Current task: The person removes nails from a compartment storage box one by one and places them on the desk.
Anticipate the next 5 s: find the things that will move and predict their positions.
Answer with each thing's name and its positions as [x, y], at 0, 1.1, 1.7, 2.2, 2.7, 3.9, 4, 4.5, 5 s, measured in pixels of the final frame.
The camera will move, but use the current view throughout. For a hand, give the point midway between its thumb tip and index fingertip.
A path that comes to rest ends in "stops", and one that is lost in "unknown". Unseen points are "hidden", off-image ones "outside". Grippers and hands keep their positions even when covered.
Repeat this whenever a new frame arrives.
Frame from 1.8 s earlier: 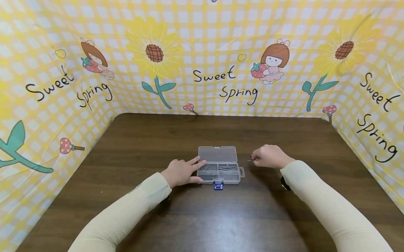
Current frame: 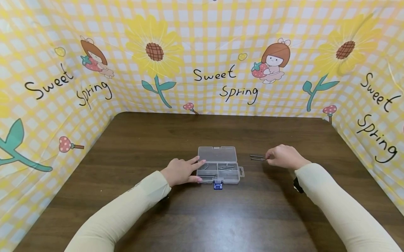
right hand: [260, 160] [257, 161] [254, 163] [252, 163] [252, 164] [250, 164] [250, 164] [249, 163] [245, 164]

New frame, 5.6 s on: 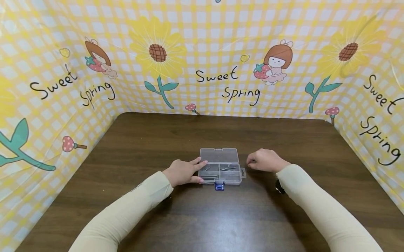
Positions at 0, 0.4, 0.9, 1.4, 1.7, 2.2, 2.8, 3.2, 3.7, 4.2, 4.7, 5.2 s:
right hand: [241, 164] [234, 165] [227, 165] [224, 166] stops

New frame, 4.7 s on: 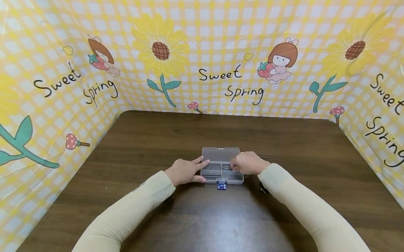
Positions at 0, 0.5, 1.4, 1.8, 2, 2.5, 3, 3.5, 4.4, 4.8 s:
metal nail: hidden [232, 167] [233, 165] [236, 164] [238, 164] [243, 163] [252, 164] [257, 166] [265, 169] [263, 170]
right hand: [227, 168] [226, 167] [228, 165] [231, 164] [233, 164] [237, 163] [247, 165] [254, 166] [258, 169] [257, 170]

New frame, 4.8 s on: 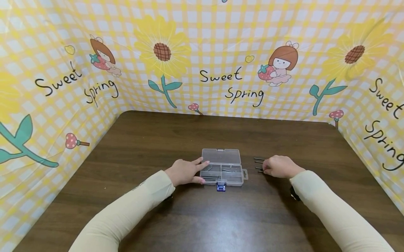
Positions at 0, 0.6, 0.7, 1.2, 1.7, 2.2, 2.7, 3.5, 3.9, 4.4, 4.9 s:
right hand: [257, 171] [256, 171] [256, 171] [256, 168] [255, 166] [246, 166] [235, 165] [222, 168] [222, 169] [224, 170] [225, 170]

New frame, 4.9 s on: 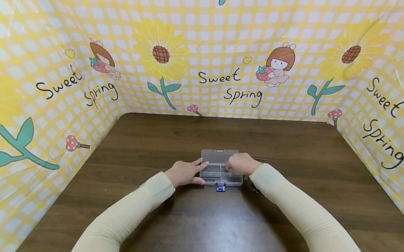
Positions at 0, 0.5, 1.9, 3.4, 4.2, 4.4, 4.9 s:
metal nail: hidden hidden [244, 166] [263, 172] [263, 174] stops
right hand: [224, 170] [223, 170] [239, 166] [258, 170] [258, 173] stops

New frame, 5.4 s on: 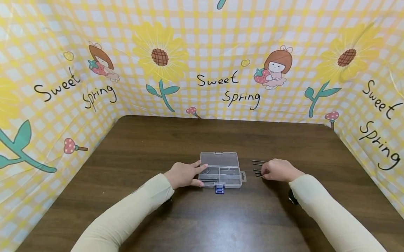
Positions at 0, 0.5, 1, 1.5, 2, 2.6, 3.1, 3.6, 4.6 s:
right hand: [256, 175] [252, 166] [243, 165] [231, 166] [223, 169] [221, 171] stops

